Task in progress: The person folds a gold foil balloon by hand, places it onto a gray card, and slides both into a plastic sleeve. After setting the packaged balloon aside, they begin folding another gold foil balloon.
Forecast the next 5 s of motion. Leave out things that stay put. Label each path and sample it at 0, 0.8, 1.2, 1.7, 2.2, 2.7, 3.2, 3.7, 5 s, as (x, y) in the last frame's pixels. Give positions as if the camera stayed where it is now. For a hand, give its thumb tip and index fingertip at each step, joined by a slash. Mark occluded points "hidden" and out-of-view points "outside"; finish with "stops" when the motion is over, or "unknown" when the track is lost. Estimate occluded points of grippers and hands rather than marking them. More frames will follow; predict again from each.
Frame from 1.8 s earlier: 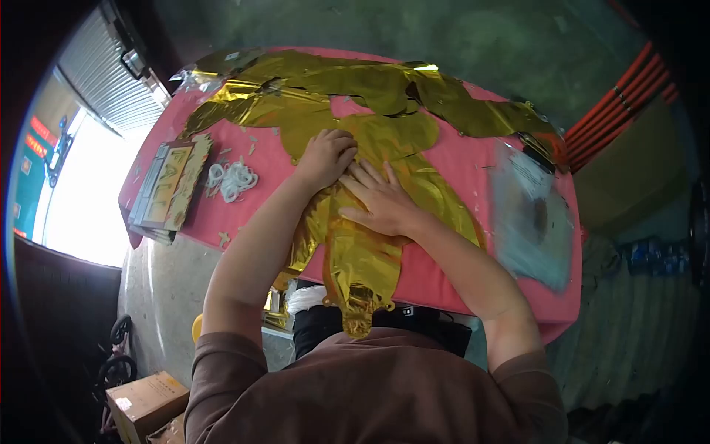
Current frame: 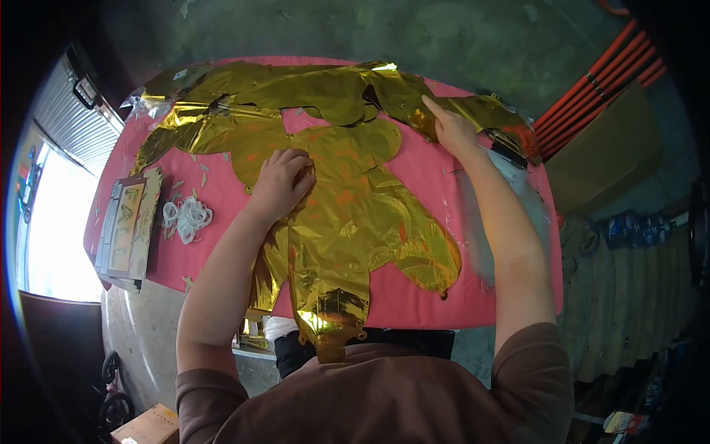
smaller gold foil balloon: (427, 109) (426, 110) (426, 109) (428, 112) (434, 113) (578, 69) outside (340, 198) (337, 227)
right hand: (439, 122)/(423, 100) (430, 118)/(428, 113) (415, 123)/(422, 124) (425, 109)/(435, 117) (442, 111)/(446, 110) (618, 37)/(617, 37) outside (374, 251)/(359, 247) (328, 235)/(324, 197)

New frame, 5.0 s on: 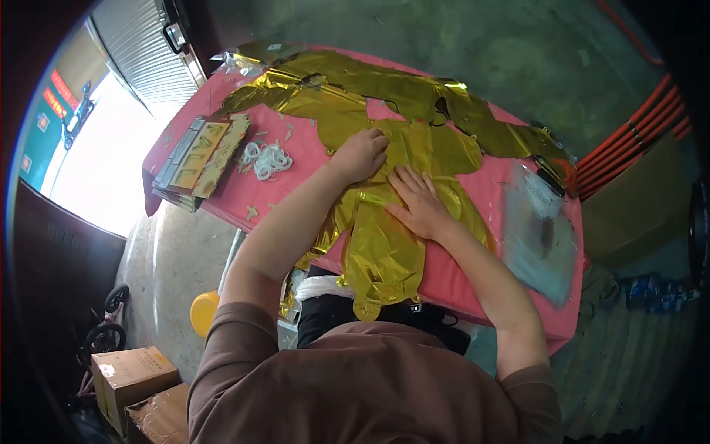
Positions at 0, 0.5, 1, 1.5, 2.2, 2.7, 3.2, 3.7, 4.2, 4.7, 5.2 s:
large gold foil balloon: (353, 209) (353, 209) (353, 209) (353, 209) (353, 209) (353, 209) (427, 189) (445, 199) (421, 204) stops
left hand: (383, 154)/(385, 141) (357, 167)/(360, 158) (359, 173)/(361, 162) (357, 173)/(360, 161) (358, 166)/(363, 153) (410, 152)/(413, 150) (414, 157)/(418, 147) (415, 158)/(420, 148) (398, 153)/(402, 146) (404, 150)/(406, 141) (406, 151)/(409, 138)

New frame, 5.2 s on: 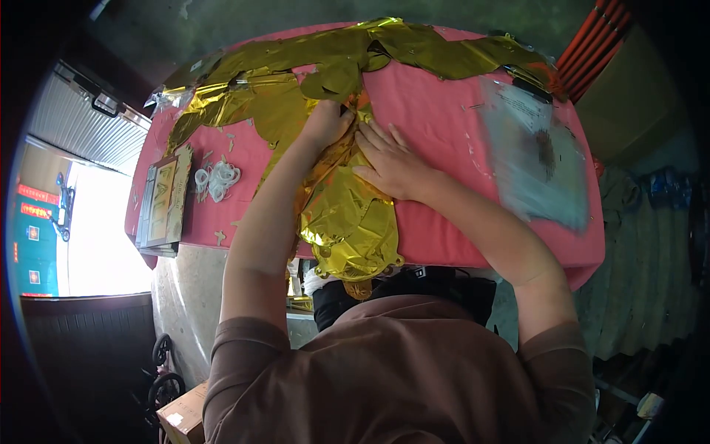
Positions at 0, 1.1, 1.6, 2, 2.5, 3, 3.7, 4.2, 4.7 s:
large gold foil balloon: (346, 183) (343, 174) (341, 172) (327, 175) (320, 173) (323, 176) (335, 174) (342, 176) (343, 175)
left hand: (351, 110)/(350, 95) (362, 99)/(363, 87) (359, 95)/(362, 80) (293, 157)/(280, 145) (278, 181)/(259, 167) (306, 158)/(270, 134) (287, 204)/(270, 167) (304, 160)/(303, 140) (327, 188)/(308, 137)

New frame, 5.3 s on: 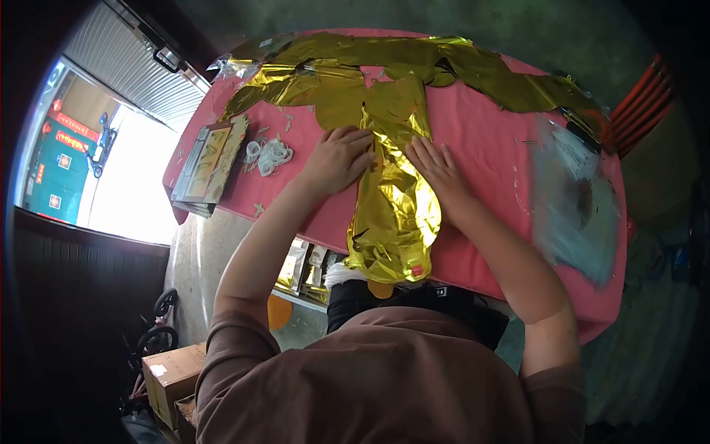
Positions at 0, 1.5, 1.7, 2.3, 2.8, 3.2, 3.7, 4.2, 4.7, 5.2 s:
large gold foil balloon: (393, 180) (391, 184) (393, 186) (391, 183) (389, 187) (386, 195) (390, 196) (391, 195) (392, 194) (391, 201)
left hand: (369, 157)/(368, 136) (379, 185)/(376, 136) unknown
right hand: (421, 183)/(410, 144) (409, 175)/(411, 141) (406, 171)/(410, 138) unknown

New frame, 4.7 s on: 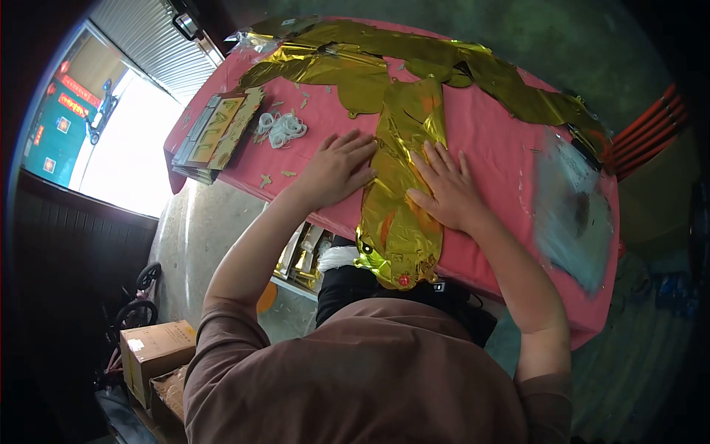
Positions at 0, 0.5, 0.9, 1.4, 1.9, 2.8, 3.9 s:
large gold foil balloon: (405, 180) (404, 186) (406, 190) (410, 187) (412, 152) (406, 147) (399, 143)
left hand: (369, 173)/(376, 144) (354, 233)/(370, 202) (369, 218)/(383, 196) (371, 208)/(383, 201) (378, 168)/(385, 166) (384, 192)/(386, 179) (379, 194)/(383, 179)

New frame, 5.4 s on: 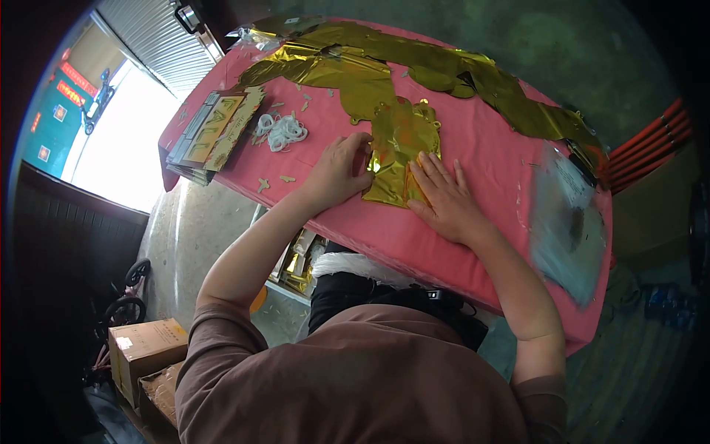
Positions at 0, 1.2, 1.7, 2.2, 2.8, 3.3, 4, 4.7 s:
left hand: (368, 174)/(369, 141) (373, 151)/(362, 139) (372, 148)/(367, 136) (371, 146)/(367, 137) (403, 141)/(387, 135) (403, 136)/(391, 136) (394, 128)/(393, 127) (436, 272)/(442, 265)

